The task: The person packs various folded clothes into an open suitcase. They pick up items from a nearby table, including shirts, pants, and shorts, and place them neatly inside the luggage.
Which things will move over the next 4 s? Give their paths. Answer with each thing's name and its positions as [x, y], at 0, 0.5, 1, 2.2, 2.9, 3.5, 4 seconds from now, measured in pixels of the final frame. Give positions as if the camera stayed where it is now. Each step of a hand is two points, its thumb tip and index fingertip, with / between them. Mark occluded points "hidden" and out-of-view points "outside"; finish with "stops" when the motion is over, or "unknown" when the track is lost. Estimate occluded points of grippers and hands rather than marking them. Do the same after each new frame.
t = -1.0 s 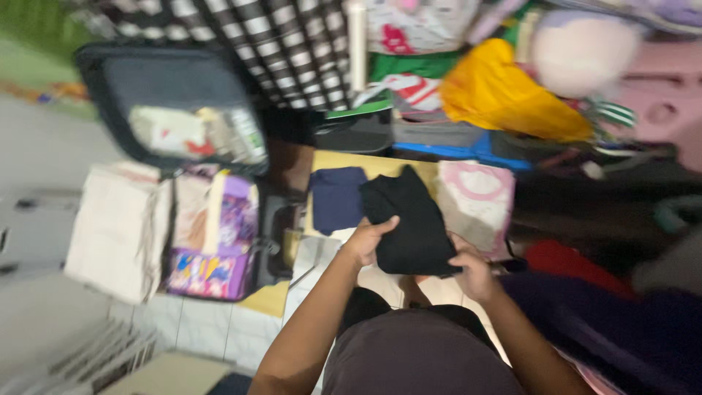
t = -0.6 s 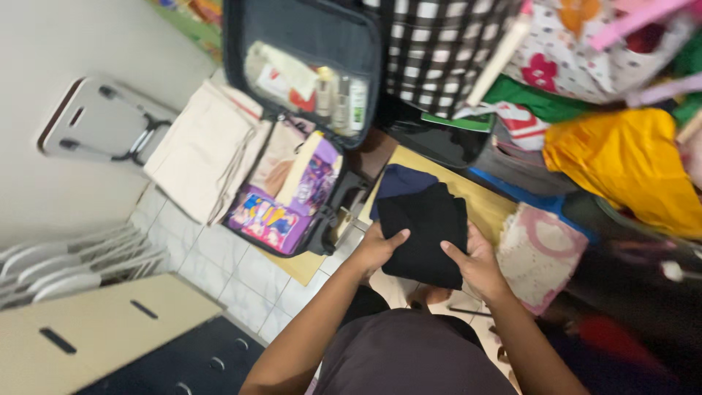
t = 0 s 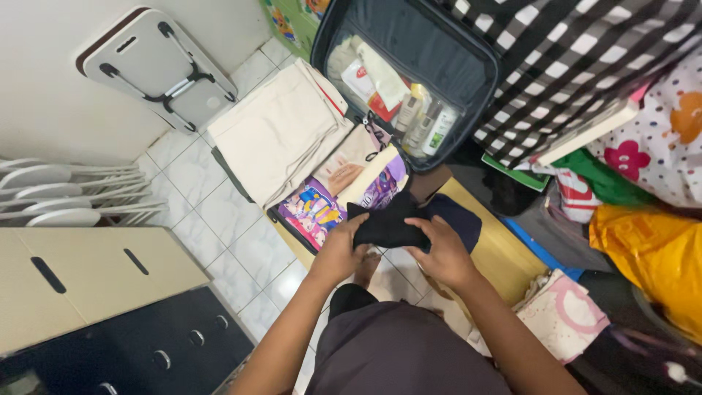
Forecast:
black folded garment: [388, 224] [372, 201] [350, 161] [359, 147] [354, 146] [351, 163] [351, 163]
left hand: [369, 248]/[368, 214] [345, 190]/[344, 186] [344, 173]/[318, 166] [368, 169]/[372, 142] [370, 167]/[374, 140] [435, 228]/[445, 200] [509, 346]/[512, 329]
right hand: [407, 250]/[407, 221] [384, 196]/[388, 177] [363, 149]/[372, 127] [379, 161]/[395, 137] [362, 143]/[377, 134] [433, 245]/[447, 222] [543, 367]/[540, 369]

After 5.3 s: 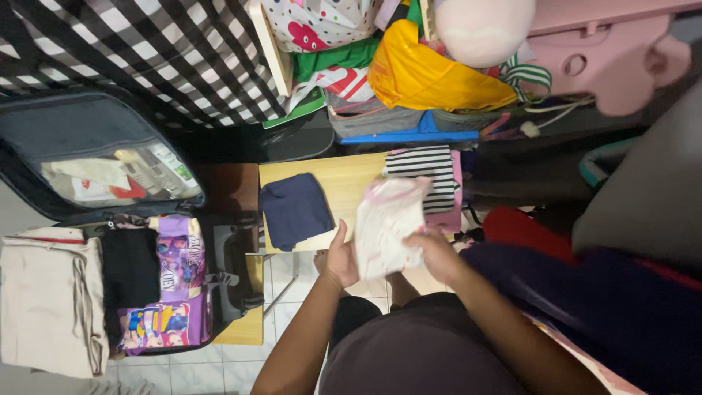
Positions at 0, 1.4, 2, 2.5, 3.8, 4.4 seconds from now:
white and pink patterned shirt: [389, 227] [167, 286] [155, 325] [167, 317] [126, 338] [143, 330]
left hand: [343, 222]/[383, 230] [132, 334]/[120, 324] [90, 346]/[69, 341] [161, 333]/[121, 323] [176, 335]/[143, 308] [322, 262]/[305, 232]
right hand: [407, 240]/[400, 241] [174, 304]/[159, 283] [178, 310]/[183, 297] [190, 306]/[198, 303] [181, 320]/[164, 303] [415, 227]/[425, 219]

